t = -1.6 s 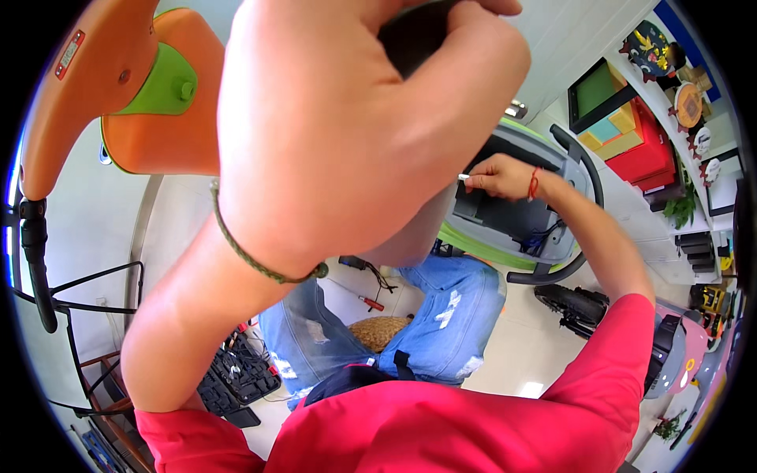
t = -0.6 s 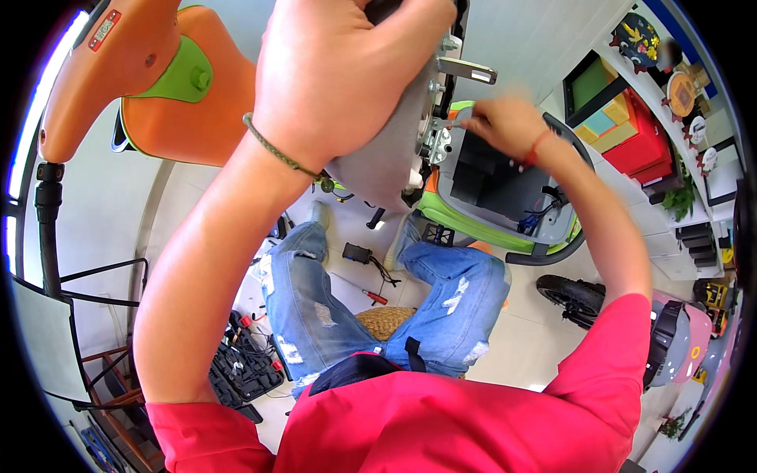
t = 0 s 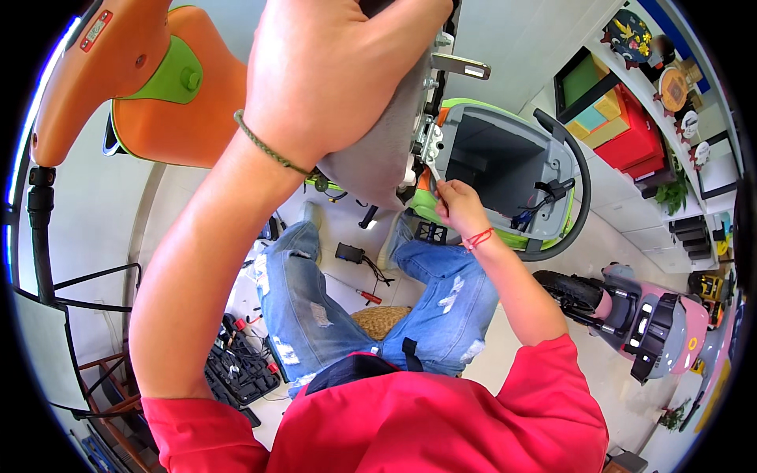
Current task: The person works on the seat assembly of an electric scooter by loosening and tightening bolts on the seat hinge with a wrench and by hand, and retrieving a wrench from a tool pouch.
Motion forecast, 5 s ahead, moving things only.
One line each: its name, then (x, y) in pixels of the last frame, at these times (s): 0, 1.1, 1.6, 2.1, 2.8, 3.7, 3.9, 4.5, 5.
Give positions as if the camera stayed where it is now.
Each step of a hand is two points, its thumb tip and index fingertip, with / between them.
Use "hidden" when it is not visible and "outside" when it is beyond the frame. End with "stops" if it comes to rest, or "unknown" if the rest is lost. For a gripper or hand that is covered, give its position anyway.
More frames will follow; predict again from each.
small silver wrench: (435, 175) (452, 160) (444, 143) (439, 172) (429, 174) (449, 134) (440, 116) (442, 182) (436, 183)
grey hinged scooter seat: (390, 118) (398, 124) (410, 89) (397, 102) (396, 109) (409, 91) (398, 102) (388, 112) (387, 108)
right hand: (439, 180)/(435, 197) (460, 165)/(464, 171) (455, 145)/(468, 131) (444, 186)/(440, 196) (427, 186)/(422, 195) (446, 123)/(459, 118) (453, 111)/(460, 112) (454, 201)/(446, 191) (445, 203)/(439, 190)

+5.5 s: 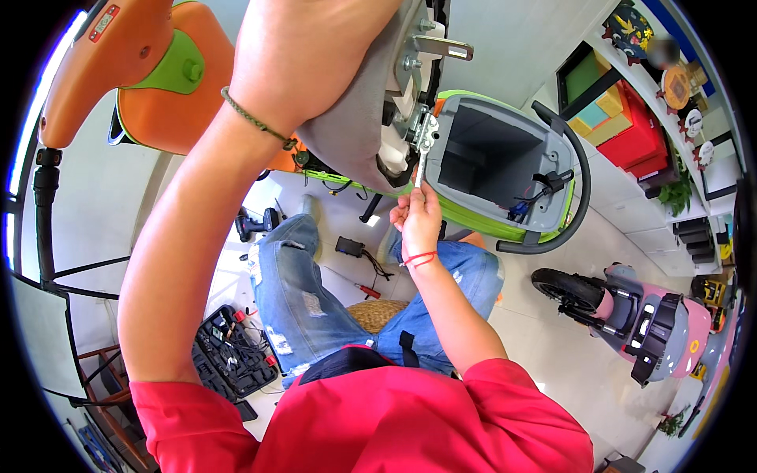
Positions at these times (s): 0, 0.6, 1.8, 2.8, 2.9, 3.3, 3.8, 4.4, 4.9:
small silver wrench: (421, 169) (435, 166) (435, 120) (440, 169) (440, 168) (441, 167) (445, 165) (456, 163) (448, 138)
grey hinged scooter seat: (369, 95) (370, 93) (381, 68) (360, 90) (358, 92) (353, 91) (354, 90) (360, 81) (364, 73)
right hand: (417, 189)/(411, 179) (443, 182)/(431, 184) (431, 94)/(443, 95) (461, 188)/(451, 174) (460, 187)/(450, 172) (459, 183)/(449, 179) (463, 170)/(459, 176) (490, 149)/(468, 150) (496, 89)/(485, 92)

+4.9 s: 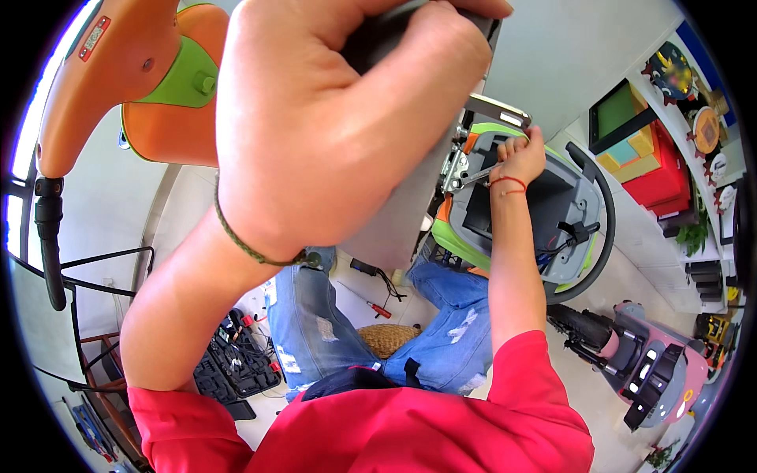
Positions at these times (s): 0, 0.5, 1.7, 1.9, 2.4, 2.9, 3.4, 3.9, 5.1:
small silver wrench: (480, 175) (474, 149) (470, 225) (477, 209) (473, 206) (469, 206) (469, 203) (488, 168) (479, 171)
grey hinged scooter seat: (420, 177) (422, 155) (396, 172) (400, 182) (396, 170) (392, 184) (392, 169) (407, 179) (388, 177)
left hand: (430, 28)/(487, 22) (437, 16)/(500, 4) (422, 4)/outside (451, 13)/(492, 7) (439, 1)/outside (458, 11)/(499, 6) (437, 0)/outside (472, 2)/(519, 8) (435, 4)/outside
right hand: (537, 127)/(524, 129) (493, 94)/(487, 92) (481, 227)/(477, 223) (493, 219)/(488, 215) (488, 216)/(483, 212) (486, 219)/(480, 216) (483, 209)/(479, 210) (507, 122)/(509, 129) (514, 153)/(507, 147)

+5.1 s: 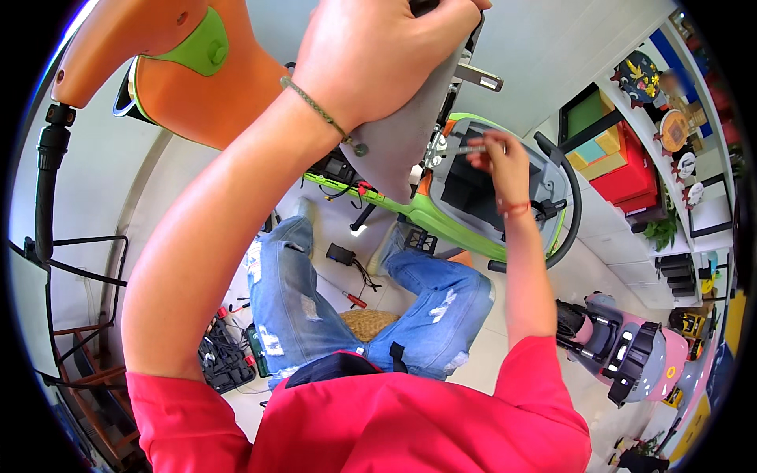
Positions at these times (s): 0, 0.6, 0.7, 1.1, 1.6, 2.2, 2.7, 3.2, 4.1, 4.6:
small silver wrench: (459, 150) (452, 186) (451, 186) (449, 184) (461, 152) hidden hidden (388, 297) (388, 297) (386, 284)
grey hinged scooter seat: (408, 112) (404, 111) (401, 107) (398, 105) (401, 121) (404, 120) (410, 112) (483, 106) (563, 132) (563, 132)
left hand: (456, 3)/outside (472, 8)/(486, 5) (467, 6)/(481, 1) (466, 4)/(479, 2) (475, 7)/(500, 9) outside (471, 2)/(477, 3) (353, 40)/(392, 12) (261, 294)/(267, 275) (259, 301)/(266, 286)
right hand: (489, 136)/(483, 132) (475, 206)/(471, 193) (473, 206)/(470, 193) (469, 196)/(462, 191) (499, 116)/(496, 115) (478, 98)/(479, 99) (443, 146)/(444, 142) (392, 289)/(392, 285) (429, 330)/(432, 331) (411, 317)/(418, 322)

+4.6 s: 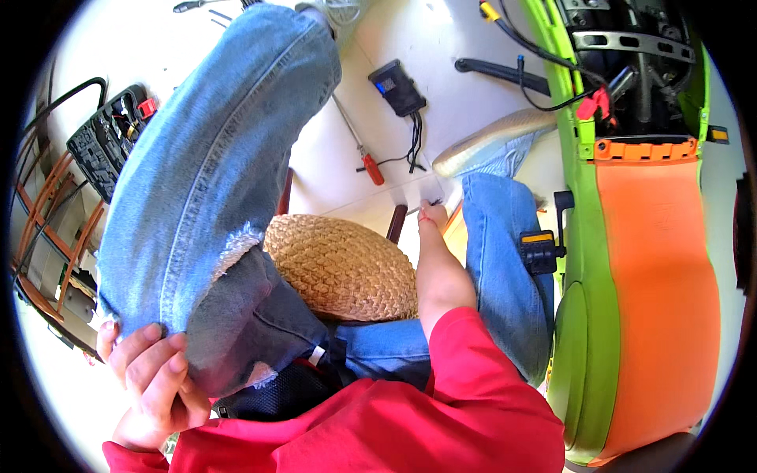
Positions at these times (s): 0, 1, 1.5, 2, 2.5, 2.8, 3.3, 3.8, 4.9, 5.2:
small silver wrench: (434, 201) outside (602, 464) (613, 463) (650, 426) (710, 354) hidden hidden outside outside
left hand: (166, 374)/(170, 358) (221, 371)/(218, 383) unknown
right hand: (423, 198)/(426, 206) (430, 426)/(456, 402) (601, 444)/(613, 432) (609, 443)/(623, 431) unknown

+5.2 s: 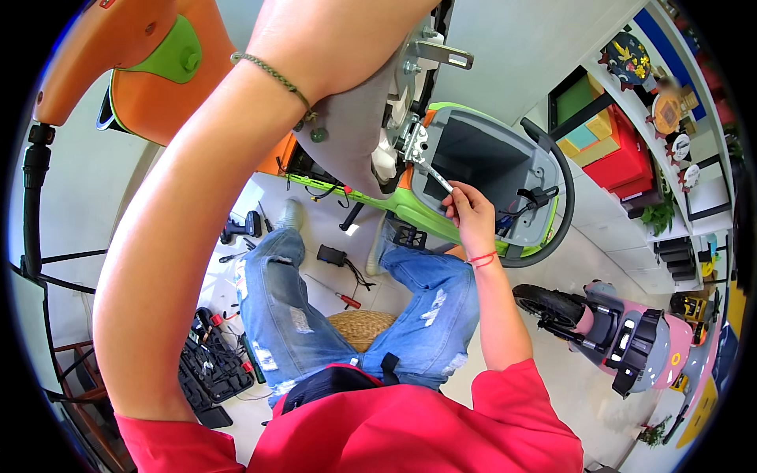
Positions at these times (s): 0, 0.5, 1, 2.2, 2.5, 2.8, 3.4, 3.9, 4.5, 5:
small silver wrench: (439, 177) (432, 177) (437, 123) (440, 179) (436, 176) (428, 176) (430, 122) (450, 164) (437, 179) (427, 120)
grey hinged scooter seat: (367, 101) (364, 102) (376, 99) (359, 109) (350, 112) (364, 127) (399, 130) (378, 123) (384, 126) (376, 114)
right hand: (455, 191)/(447, 184) (446, 192)/(439, 189) (434, 102)/(438, 104) (461, 198)/(452, 188) (455, 195)/(447, 186) (443, 197)/(431, 192) (431, 91)/(436, 101) (480, 169)/(467, 163) (456, 194)/(446, 184) (436, 97)/(436, 103)

